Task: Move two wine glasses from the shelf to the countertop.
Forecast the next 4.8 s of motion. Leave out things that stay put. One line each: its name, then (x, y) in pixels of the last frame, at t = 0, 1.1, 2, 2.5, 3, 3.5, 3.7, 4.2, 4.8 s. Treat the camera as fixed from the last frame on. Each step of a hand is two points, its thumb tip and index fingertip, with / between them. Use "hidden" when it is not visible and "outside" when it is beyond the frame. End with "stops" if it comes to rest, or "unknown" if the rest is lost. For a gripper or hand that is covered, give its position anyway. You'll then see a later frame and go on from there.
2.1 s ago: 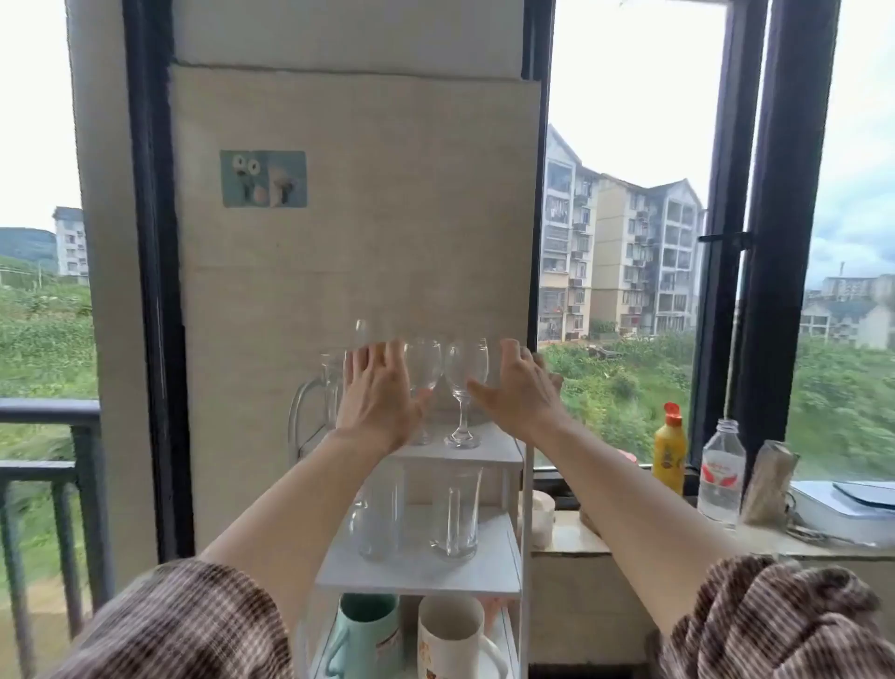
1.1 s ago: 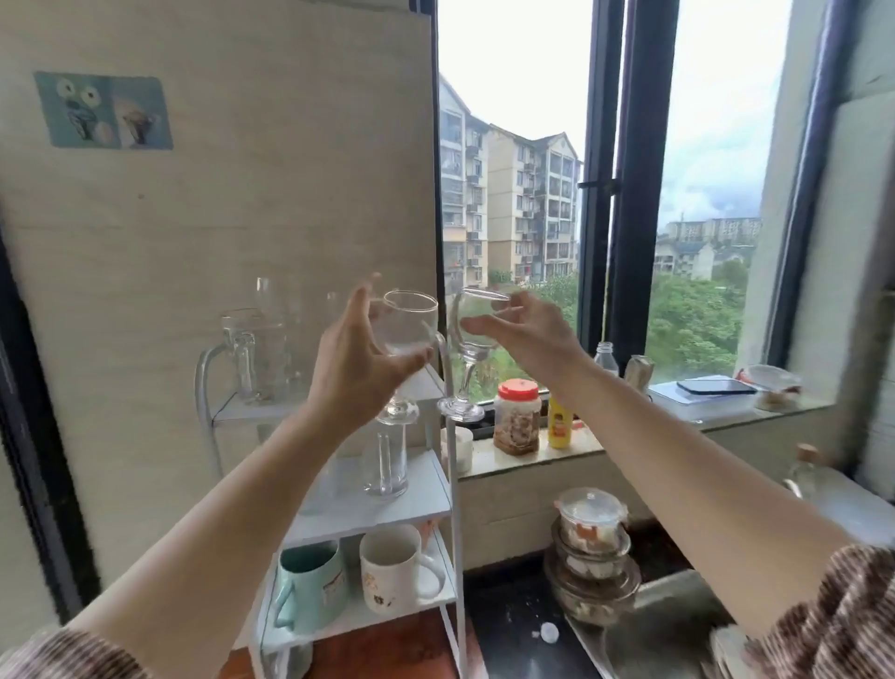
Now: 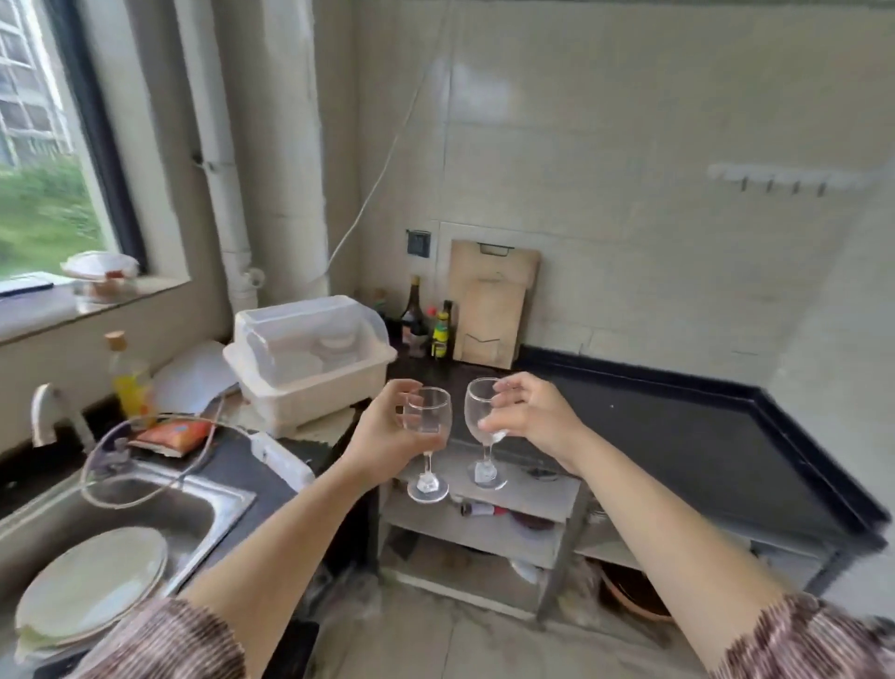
small wine glass: (428, 434) (585, 358) stops
small wine glass: (487, 423) (615, 355) (606, 361) stops
left hand: (446, 443)/(424, 390) (594, 353)/(590, 333) (592, 356)/(590, 341) (589, 357)/(587, 335) (562, 345)/(553, 334) (468, 359)/(451, 346) (410, 396)/(387, 382) outside unknown
right hand: (478, 425)/(491, 391) (611, 351)/(617, 338) (605, 356)/(609, 347) (603, 357)/(607, 346) (577, 337)/(578, 334) (489, 351)/(484, 343) (439, 376)/(433, 362) (61, 485)/(55, 441) unknown

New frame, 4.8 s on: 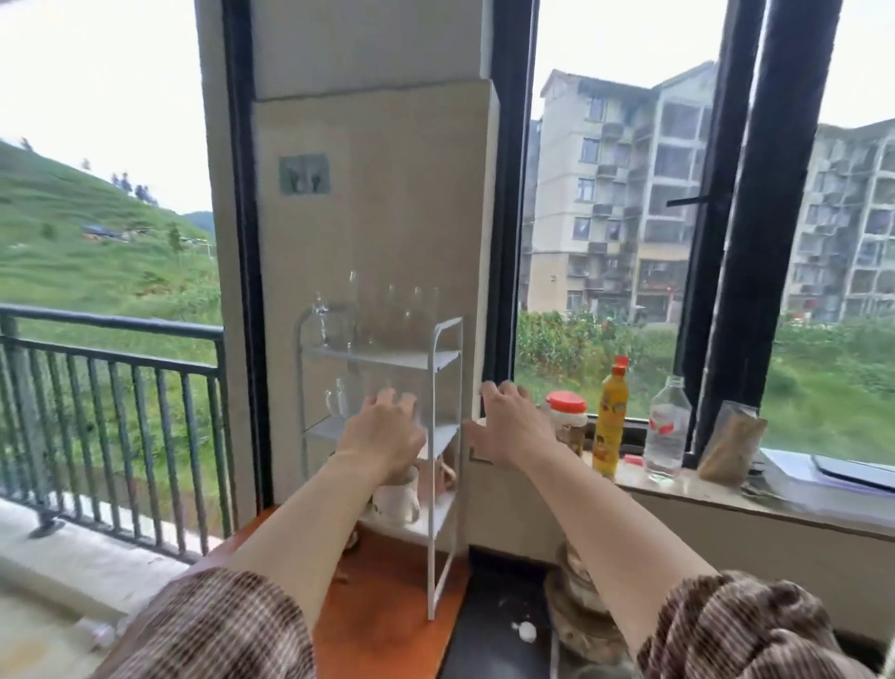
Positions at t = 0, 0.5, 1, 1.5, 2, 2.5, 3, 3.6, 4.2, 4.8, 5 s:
small wine glass: hidden (389, 301) (400, 308) (386, 287) (438, 277) (786, 567) hidden hidden hidden hidden hidden
small wine glass: hidden (413, 303) (422, 309) (417, 291) (480, 292) outside hidden hidden hidden hidden hidden
left hand: (418, 422)/(410, 402) (385, 306)/(382, 289) (402, 302)/(398, 281) (398, 279)/(385, 259) (450, 271)/(429, 235) (823, 581)/(783, 471) unknown
right hand: (468, 420)/(483, 393) (418, 304)/(437, 289) (406, 292)/(430, 291) (405, 275)/(431, 267) (476, 276)/(501, 263) outside unknown

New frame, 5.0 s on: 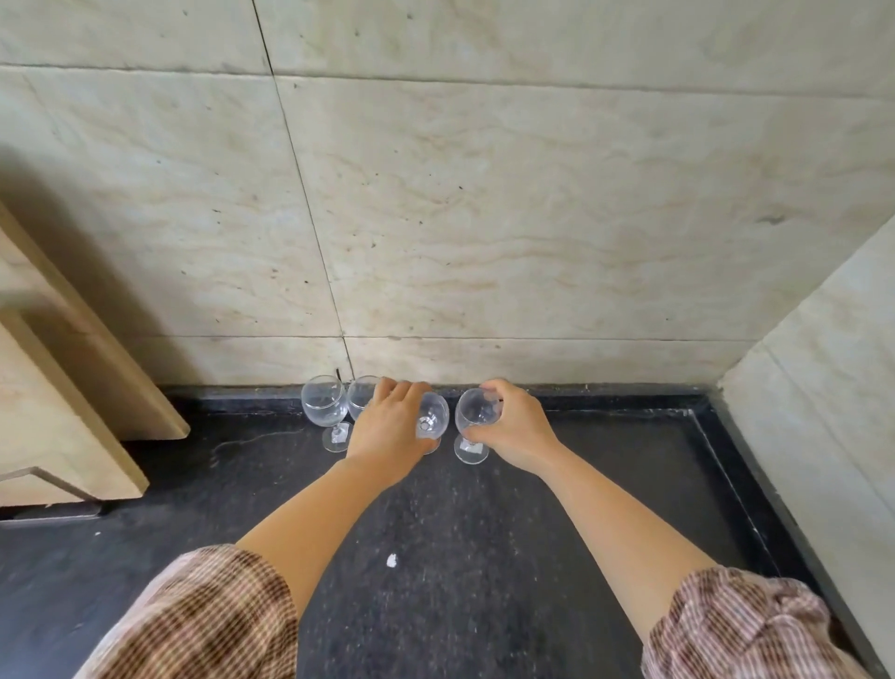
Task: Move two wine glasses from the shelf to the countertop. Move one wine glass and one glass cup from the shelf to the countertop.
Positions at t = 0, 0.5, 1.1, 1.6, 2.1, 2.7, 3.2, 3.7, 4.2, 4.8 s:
small wine glass: (429, 421) (432, 410) (430, 406) (434, 393) stops
small wine glass: (475, 421) (469, 404) (464, 406) (473, 398) stops
left hand: (433, 434)/(427, 385) (437, 417)/(427, 366) (436, 413)/(422, 356) (307, 463)/(303, 424) unknown
right hand: (462, 430)/(478, 387) (455, 411)/(467, 374) (457, 412)/(471, 362) (364, 437)/(372, 400) unknown

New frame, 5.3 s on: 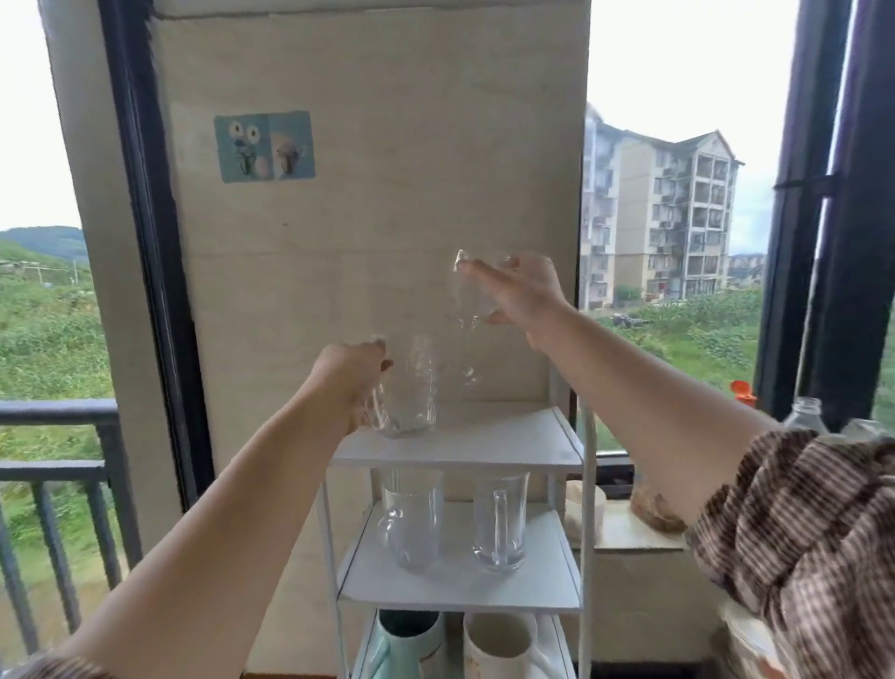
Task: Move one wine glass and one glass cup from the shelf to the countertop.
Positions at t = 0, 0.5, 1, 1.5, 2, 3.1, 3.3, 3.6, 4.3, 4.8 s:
large wine glass: (478, 305) (833, 298) hidden hidden hidden hidden hidden hidden hidden hidden
patterned glass mug: (403, 385) (630, 379) hidden hidden hidden hidden hidden hidden hidden hidden
left hand: (383, 343)/(395, 364) (593, 327)/(616, 356) unknown
right hand: (456, 261)/(485, 275) (882, 210)/(849, 231) unknown

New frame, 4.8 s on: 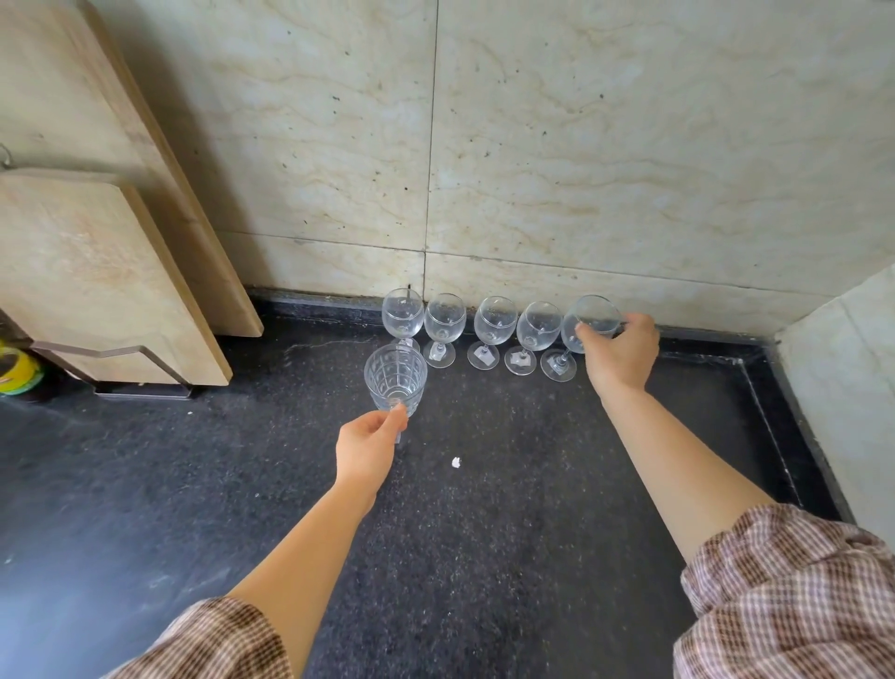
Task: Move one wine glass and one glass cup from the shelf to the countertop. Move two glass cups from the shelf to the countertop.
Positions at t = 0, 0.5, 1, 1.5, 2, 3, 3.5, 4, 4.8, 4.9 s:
left hand: (398, 406)/(406, 433) (317, 406)/(317, 409) outside unknown
right hand: (580, 325)/(614, 323) (419, 371)/(434, 354) outside unknown

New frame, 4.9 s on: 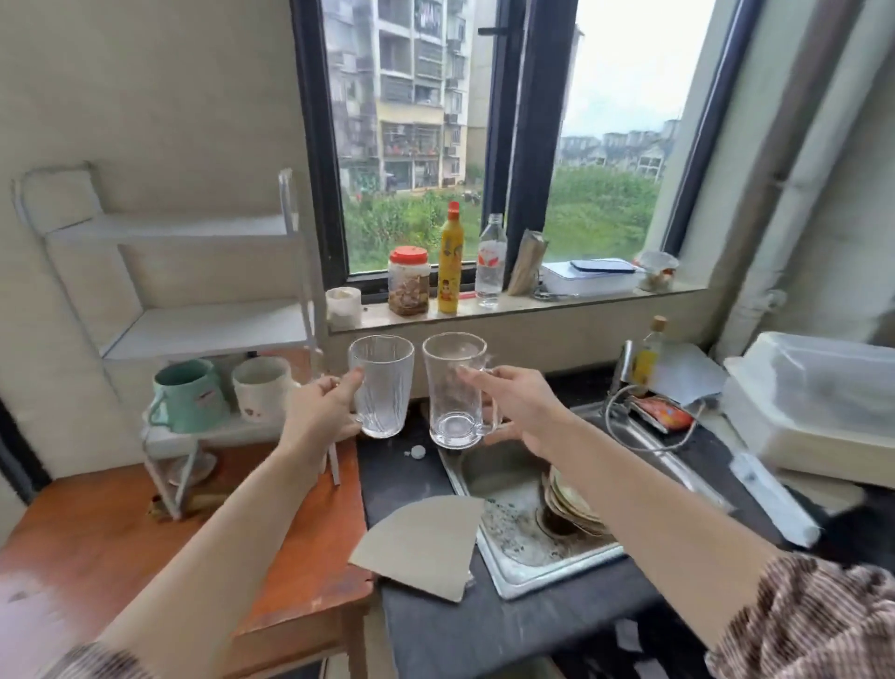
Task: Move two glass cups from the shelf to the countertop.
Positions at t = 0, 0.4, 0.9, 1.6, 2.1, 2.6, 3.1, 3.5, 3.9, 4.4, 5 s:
ribbed glass mug: (380, 385) (689, 516) outside outside outside outside outside outside outside outside outside
smooth glass mug: (456, 389) (766, 531) outside outside outside outside outside outside outside outside outside
left hand: (364, 366)/(361, 390) (681, 494)/(678, 519) outside outside outside outside outside outside outside outside outside
right hand: (459, 369)/(465, 386) (806, 520)/(799, 534) outside outside outside outside outside outside outside outside outside

